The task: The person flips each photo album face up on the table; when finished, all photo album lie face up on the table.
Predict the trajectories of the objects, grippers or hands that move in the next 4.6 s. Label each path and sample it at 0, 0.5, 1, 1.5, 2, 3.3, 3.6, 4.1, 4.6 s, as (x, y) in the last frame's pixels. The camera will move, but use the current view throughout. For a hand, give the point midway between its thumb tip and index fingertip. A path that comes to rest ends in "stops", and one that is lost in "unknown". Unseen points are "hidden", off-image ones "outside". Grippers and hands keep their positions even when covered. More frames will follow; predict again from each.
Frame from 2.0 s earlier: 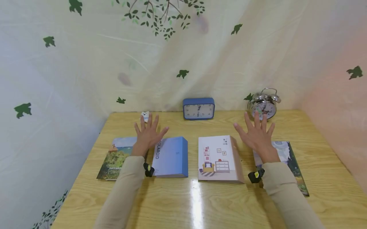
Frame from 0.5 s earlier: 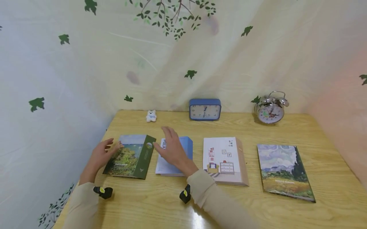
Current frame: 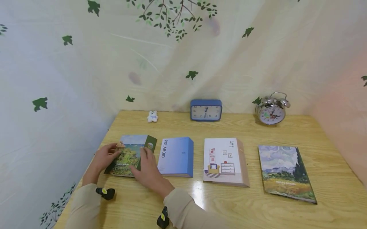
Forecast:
green album with coastal painting cover: (131, 156) (131, 156) (132, 155) (136, 150) (140, 146) (130, 150) (132, 153) (131, 154) (127, 155)
left hand: (120, 148) (122, 149) (124, 149) (131, 147) (134, 141) (122, 142) (122, 145) (119, 147) (117, 145)
right hand: (136, 155) (139, 162) (139, 160) (138, 151) (148, 141) (139, 154) (141, 155) (140, 158) (150, 145)

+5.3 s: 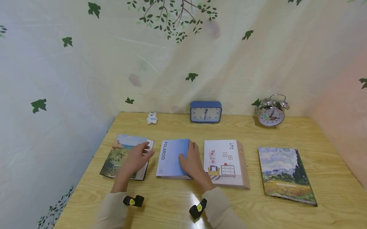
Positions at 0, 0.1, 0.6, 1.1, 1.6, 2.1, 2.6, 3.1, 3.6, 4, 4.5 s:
blue Polaroid album: (175, 158) (175, 158) (176, 158) (180, 156) (184, 153) (178, 150) (169, 151) (170, 155) stops
left hand: (152, 146) (158, 150) (167, 153) (175, 152) (182, 146) (174, 139) (166, 139) (159, 147) (157, 149) (156, 140) (174, 142)
right hand: (186, 146) (187, 148) (189, 152) (191, 148) (195, 143) (185, 138) (179, 149) (179, 152) (178, 154) (184, 148) (209, 142)

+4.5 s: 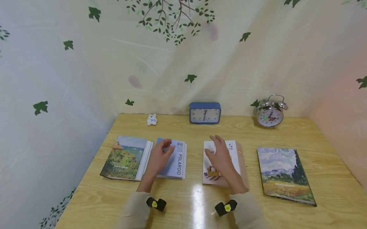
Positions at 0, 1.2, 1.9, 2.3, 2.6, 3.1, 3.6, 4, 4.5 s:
pale pink album with room illustration: (225, 163) (224, 163) (231, 156) (234, 156) (229, 155) (218, 154) (212, 157) (219, 160) (218, 161)
left hand: (174, 143) (210, 161) (226, 159) (227, 151) (223, 145) (216, 145) (206, 146) (207, 152) (204, 155)
right hand: (208, 142) (240, 157) (244, 147) (242, 147) (235, 147) (225, 148) (222, 158) (226, 158) (226, 158)

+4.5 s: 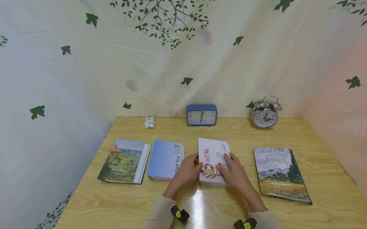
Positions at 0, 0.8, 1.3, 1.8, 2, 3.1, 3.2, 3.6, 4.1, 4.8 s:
green album with wheat field and cypress cover: (281, 174) (281, 174) (281, 174) (280, 173) (280, 173) (284, 170) (284, 169) (285, 164) (278, 161) (257, 161)
left hand: (201, 156) (223, 158) (249, 172) (264, 183) (264, 181) (273, 179) (274, 178) (277, 173) (271, 161) (257, 154)
right hand: (222, 159) (264, 158) (294, 164) (296, 169) (298, 169) (304, 164) (305, 163) (303, 158) (290, 154) (267, 162)

